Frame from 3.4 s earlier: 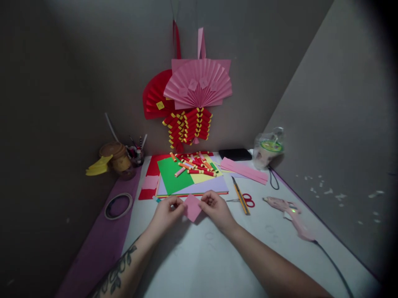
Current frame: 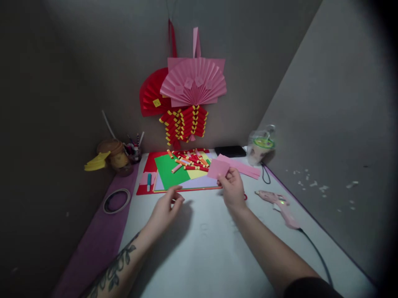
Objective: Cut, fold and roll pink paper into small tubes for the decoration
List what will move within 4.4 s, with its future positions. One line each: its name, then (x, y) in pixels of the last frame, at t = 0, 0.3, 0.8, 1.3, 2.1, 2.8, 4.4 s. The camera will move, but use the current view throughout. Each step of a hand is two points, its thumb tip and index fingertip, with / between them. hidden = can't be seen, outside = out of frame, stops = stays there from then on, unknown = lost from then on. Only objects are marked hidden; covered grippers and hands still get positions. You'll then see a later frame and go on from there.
pink paper square: (218, 170) (215, 175) (173, 238) (201, 227) (208, 223) (246, 233) (191, 210)
left hand: (183, 198)/(183, 189) (211, 241)/(205, 210) outside outside/(244, 277) (156, 265)/(148, 234) (223, 272)/(227, 236) (188, 222)/(195, 208)
right hand: (218, 174)/(222, 171) (217, 178)/(220, 175) (178, 237)/(179, 236) (203, 228)/(205, 225) (213, 224)/(210, 219) (250, 228)/(248, 233) (209, 150)/(213, 152)

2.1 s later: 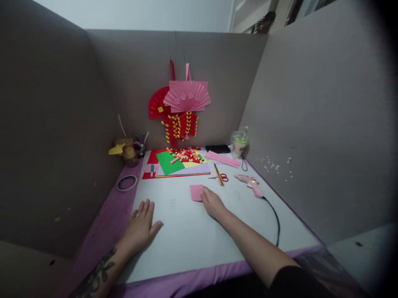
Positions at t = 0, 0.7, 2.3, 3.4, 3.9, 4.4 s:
pink paper square: (197, 193) (223, 196) (186, 187) stops
thin yellow paper strip: hidden hidden (205, 150) (176, 174) (181, 165) (181, 165)
thin tape roll: (127, 182) (127, 182) (127, 182) (127, 182) (127, 181) (125, 169)
left hand: (159, 221)/(152, 204) (206, 221)/(211, 201) (182, 195)/(188, 186) (181, 193)/(182, 192) (132, 187)/(128, 187) (131, 175)/(128, 177)
right hand: (201, 194)/(199, 193) (226, 194)/(225, 198) (200, 146)/(203, 147) (181, 179)/(178, 180) (183, 208)/(179, 206) (183, 210)/(179, 204)

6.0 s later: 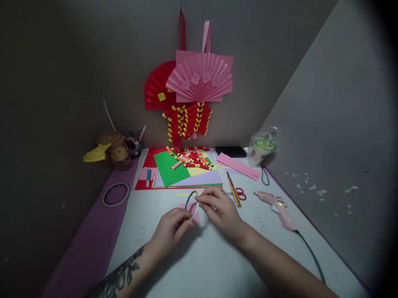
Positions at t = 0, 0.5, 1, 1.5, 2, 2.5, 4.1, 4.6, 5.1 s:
thin tape roll: (192, 205) (176, 203) (173, 200) (153, 204) stops
short strip of tape: hidden (192, 202) (188, 202) (189, 207) (199, 191) (203, 189) hidden hidden hidden
left hand: (193, 221)/(191, 223) (182, 209)/(184, 210) (172, 205)/(175, 207) (179, 211)/(182, 205) (177, 207)/(178, 211) (181, 206)/(183, 200) unknown
right hand: (202, 203)/(195, 201) (199, 199)/(197, 202) (201, 201)/(200, 205) (200, 204)/(198, 207) (197, 201)/(195, 193) (201, 197)/(205, 200) unknown

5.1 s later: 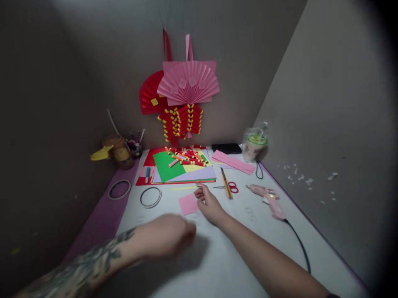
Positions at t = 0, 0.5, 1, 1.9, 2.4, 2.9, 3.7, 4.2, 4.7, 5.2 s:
pink paper square: (188, 204) (188, 204) (188, 204) (190, 203) (188, 195) (184, 195) (186, 198) (186, 199) stops
teal lighter: (148, 174) (148, 172) (190, 196) (192, 203) (187, 195) (186, 195) (189, 198) (189, 198) (190, 200) (190, 202)
small pink paper tube: (173, 163) (173, 163) (173, 163) (173, 163) (173, 163) (172, 166) (175, 178) (187, 187) (180, 188) (190, 180)
short strip of tape: hidden hidden (210, 178) (197, 183) (201, 180) hidden hidden hidden hidden hidden
right hand: (199, 202)/(196, 187) (199, 200)/(197, 185) (202, 195)/(206, 178) (197, 203)/(194, 183) (194, 193)/(198, 181) (173, 164)/(165, 159) (173, 180)/(168, 168) (183, 184)/(181, 177) (175, 189)/(175, 186) (184, 181)/(190, 177)

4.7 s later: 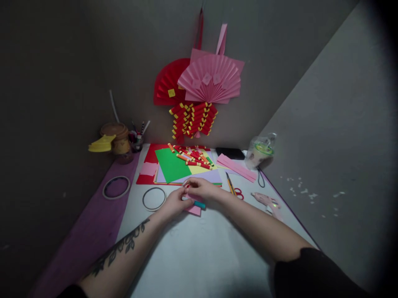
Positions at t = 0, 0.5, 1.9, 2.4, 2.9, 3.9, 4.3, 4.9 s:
pink paper square: (195, 207) (195, 206) (195, 206) (195, 206) (195, 206) (191, 190) stops
teal lighter: (198, 204) (197, 206) (205, 207) (204, 208) (203, 207) (197, 185) stops
small pink paper tube: (187, 190) (199, 182) (198, 192) (197, 194) (197, 194) (201, 187) stops
left hand: (193, 201)/(195, 194) (195, 203)/(193, 198) (194, 201)/(189, 187) (194, 201)/(189, 188) (194, 202)/(190, 188) (186, 185)/(181, 178) stops
right hand: (185, 191)/(184, 188) (197, 184)/(202, 180) (201, 196)/(201, 179) (201, 197)/(199, 180) (201, 197)/(198, 181) (202, 190)/(205, 179) (201, 191)/(203, 180) (200, 192)/(202, 181)

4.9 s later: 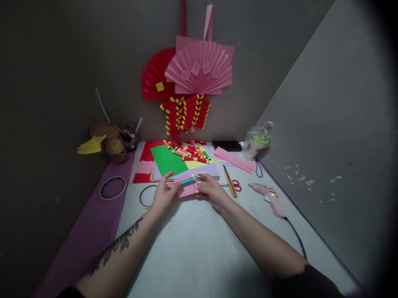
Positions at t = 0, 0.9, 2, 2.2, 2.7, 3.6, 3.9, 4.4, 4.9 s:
teal lighter: (187, 182) (186, 182) (171, 242) stops

